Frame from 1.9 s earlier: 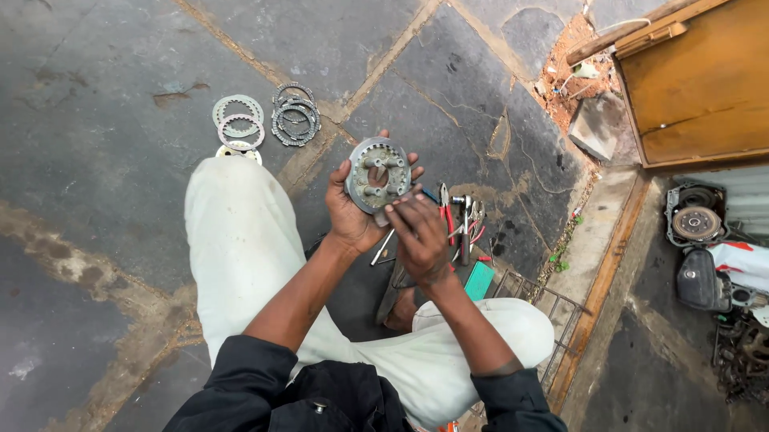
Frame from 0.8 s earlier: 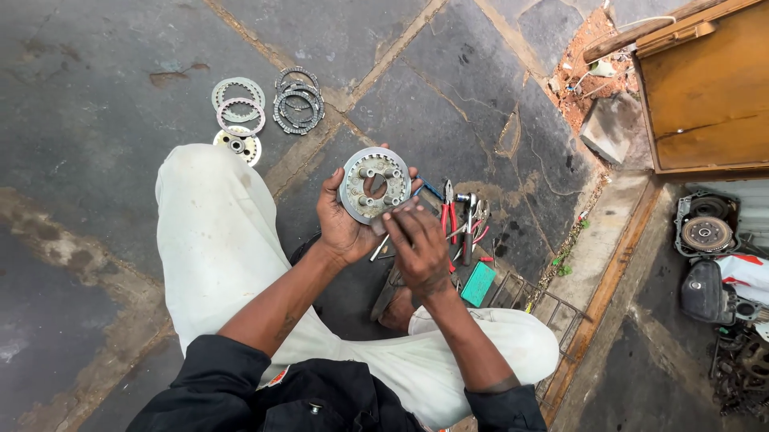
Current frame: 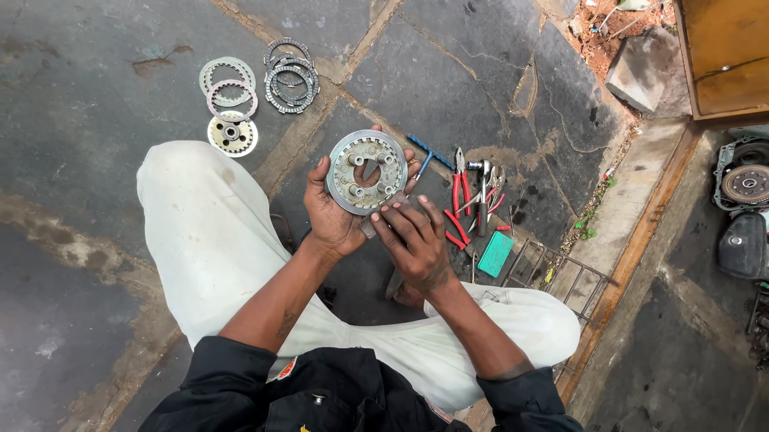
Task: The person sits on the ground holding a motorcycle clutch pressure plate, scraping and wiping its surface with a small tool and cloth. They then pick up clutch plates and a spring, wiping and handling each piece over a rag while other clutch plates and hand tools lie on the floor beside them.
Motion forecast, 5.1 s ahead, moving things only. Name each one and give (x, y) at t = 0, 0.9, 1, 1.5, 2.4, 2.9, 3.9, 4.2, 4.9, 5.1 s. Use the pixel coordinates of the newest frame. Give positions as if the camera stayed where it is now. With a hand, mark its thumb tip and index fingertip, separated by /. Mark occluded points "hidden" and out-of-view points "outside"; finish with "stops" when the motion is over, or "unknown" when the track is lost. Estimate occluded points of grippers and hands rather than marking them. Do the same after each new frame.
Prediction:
small brown piece of sandpaper: (371, 224) (382, 223) (389, 212) (378, 235) (434, 198) (388, 214) (391, 211) (388, 212) (390, 215) (384, 222)
left hand: (324, 154)/(379, 127) (325, 152)/(382, 130) (329, 153)/(387, 133) (336, 153)/(396, 139) (339, 161)/(380, 134) (337, 161)/(380, 136) (331, 160)/(379, 135) (331, 162)/(377, 135) (334, 162)/(383, 139) (333, 162)/(382, 140)
right hand: (382, 230)/(372, 218) (390, 225)/(382, 215) (400, 214)/(390, 204) (388, 236)/(378, 228) (432, 211)/(430, 198) (405, 217)/(393, 204) (405, 215)/(397, 201) (406, 219)/(395, 205) (406, 221)/(394, 208) (403, 223)/(389, 211)

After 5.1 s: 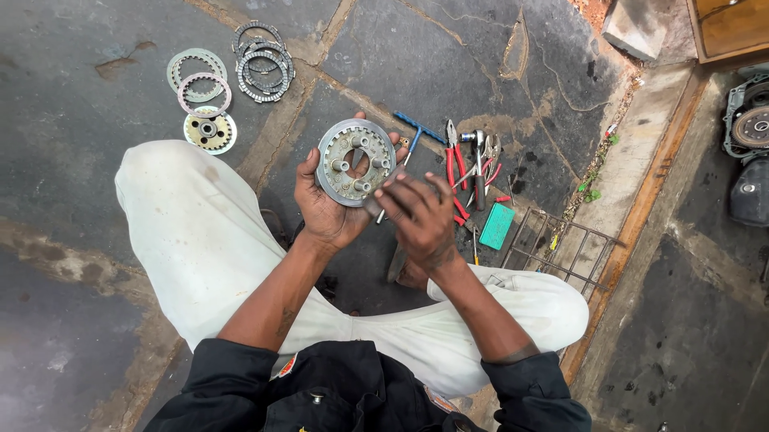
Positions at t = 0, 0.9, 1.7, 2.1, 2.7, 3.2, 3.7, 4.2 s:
small brown piece of sandpaper: (375, 204) (381, 199) (368, 218) (370, 213) (416, 177) (378, 198) (355, 219) (375, 196)
left hand: (311, 148)/(363, 117) (312, 148)/(380, 129) (312, 146)/(382, 130) (316, 153)/(378, 130) (323, 154)/(366, 125) (325, 158)/(361, 124) (317, 165)/(360, 123) (324, 172)/(363, 126)
right hand: (395, 204)/(379, 192) (398, 202)/(382, 189) (382, 216)/(367, 211) (389, 214)/(370, 207) (420, 187)/(420, 172) (395, 205)/(380, 193) (375, 225)/(359, 213) (394, 204)/(379, 191)

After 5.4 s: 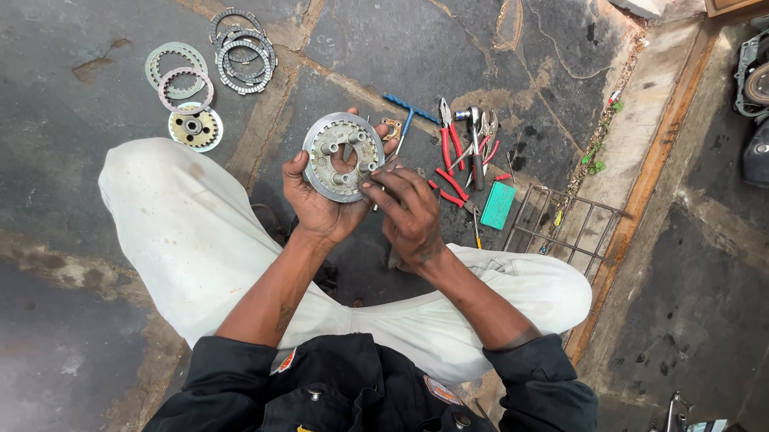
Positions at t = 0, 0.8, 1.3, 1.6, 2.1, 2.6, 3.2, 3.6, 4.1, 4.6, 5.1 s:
small brown piece of sandpaper: (368, 184) (378, 182) (385, 176) (384, 178) (414, 175) (385, 185) (360, 199) (364, 193) (350, 208) (370, 185) (357, 202)
right hand: (381, 194)/(365, 185) (370, 215)/(357, 207) (378, 210)/(364, 203) (377, 210)/(364, 201) (424, 180)/(429, 159) (386, 192)/(381, 179) (372, 204)/(360, 192) (380, 203)/(364, 186) (364, 213)/(348, 204) (381, 192)/(369, 180) (369, 208)/(356, 198)

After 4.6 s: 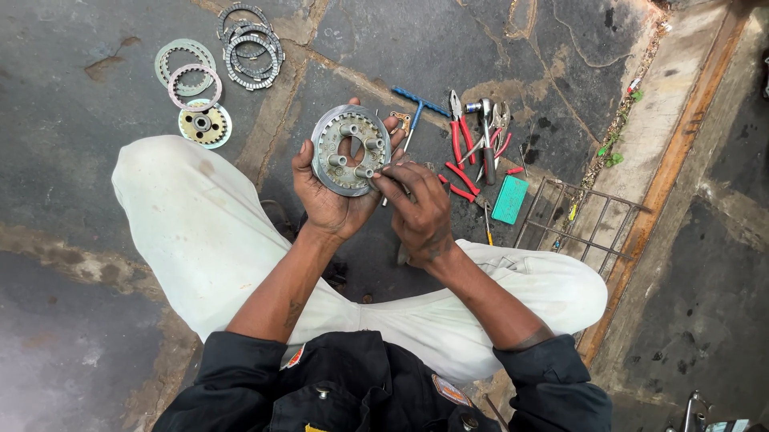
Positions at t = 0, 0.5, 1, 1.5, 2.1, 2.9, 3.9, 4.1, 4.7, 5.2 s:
silver clutch pressure plate with four posts: (351, 150) (351, 148) (345, 148) (281, 138) (250, 120) stops
small brown piece of sandpaper: (377, 180) (364, 198) (404, 156) (435, 131) (423, 119) hidden hidden hidden hidden hidden
dark striped rag: (335, 271) (335, 271) (335, 271) (335, 271) (322, 205) hidden (513, 299) (435, 200) (368, 210) (384, 204)
left hand: (302, 142)/(356, 101) (301, 140)/(357, 104) (299, 135)/(352, 103) (269, 142)/(265, 137) (343, 234)/(357, 200) (331, 58)/(368, 74) (493, 176)/(451, 86) (541, 383)/(458, 246) outside/(430, 339) outside/(424, 401)
right hand: (388, 187)/(376, 175) (376, 204)/(363, 194) (419, 169)/(402, 154) (427, 142)/(414, 126) (431, 127)/(419, 108) (370, 108)/(344, 92) (453, 111)/(445, 96) (447, 106)/(441, 92) (411, 124)/(410, 104) (407, 122)/(410, 100)

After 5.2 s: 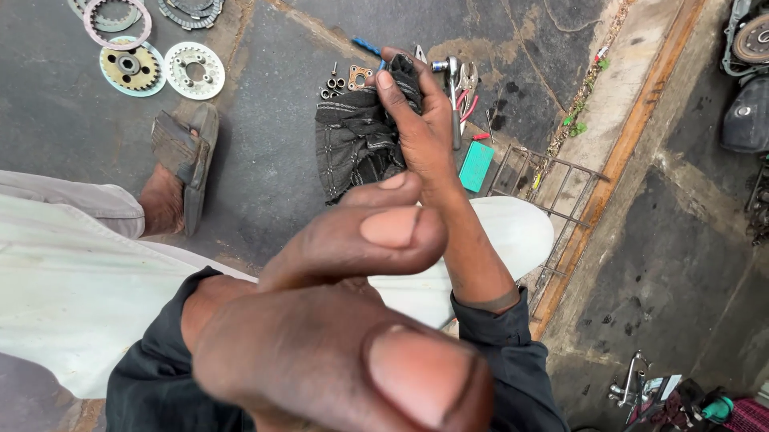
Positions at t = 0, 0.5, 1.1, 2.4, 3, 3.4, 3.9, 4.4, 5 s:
dark striped rag: (363, 138) (428, 89) (465, 64) (380, 162) hidden hidden hidden hidden (123, 165)
dark coil clutch spring: hidden hidden hidden (360, 1) (347, 30) outside outside outside (312, 3)
left hand: (378, 426)/(417, 362) (406, 40)/(430, 14) (413, 35)/(438, 26) (352, 9)/(349, 4) (318, 39)/(331, 6) (276, 24)/outside (274, 12)/outside (286, 23)/outside (286, 29)/(295, 0)
right hand: (382, 77)/(384, 54) (428, 76)/(426, 54) (448, 60)/(437, 52) (354, 215)/(358, 191) (312, 240)/(317, 217) (312, 197)/(303, 179) (315, 233)/(311, 213) (315, 189)/(319, 172) (363, 142)/(373, 91)

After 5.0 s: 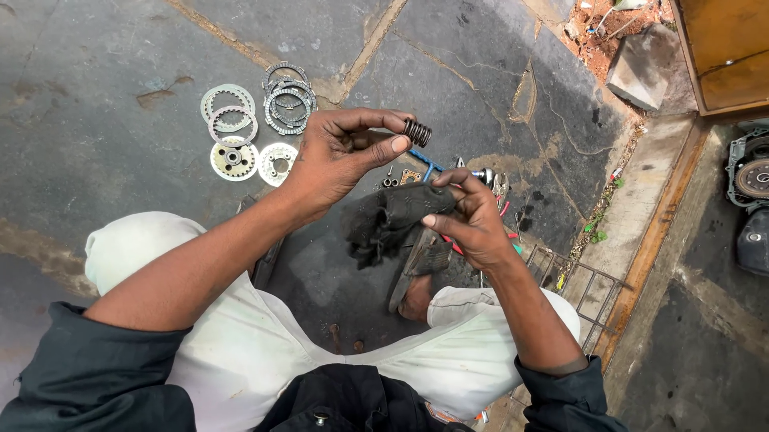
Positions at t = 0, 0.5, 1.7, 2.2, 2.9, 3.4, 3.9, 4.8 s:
dark striped rag: (388, 218) (425, 175) (371, 152) (410, 117) (427, 124) (429, 153) (441, 132) (472, 135)
dark coil clutch spring: (417, 132) (440, 127) (406, 33) (425, 59) (440, 101) (454, 125) (451, 122) (457, 104)
left hand: (399, 146)/(405, 129) (425, 142)/(430, 127) (400, 42)/(395, 30) (418, 72)/(415, 56) (434, 107)/(435, 98) (448, 142)/(449, 131) (446, 139)/(446, 128) (438, 90)/(446, 92)
right hand: (428, 221)/(438, 185) (450, 161)/(464, 134) (415, 103)/(410, 115) (448, 95)/(434, 110) (436, 131)/(459, 88) (468, 139)/(466, 129) (458, 147)/(465, 130) (509, 128)/(515, 108)

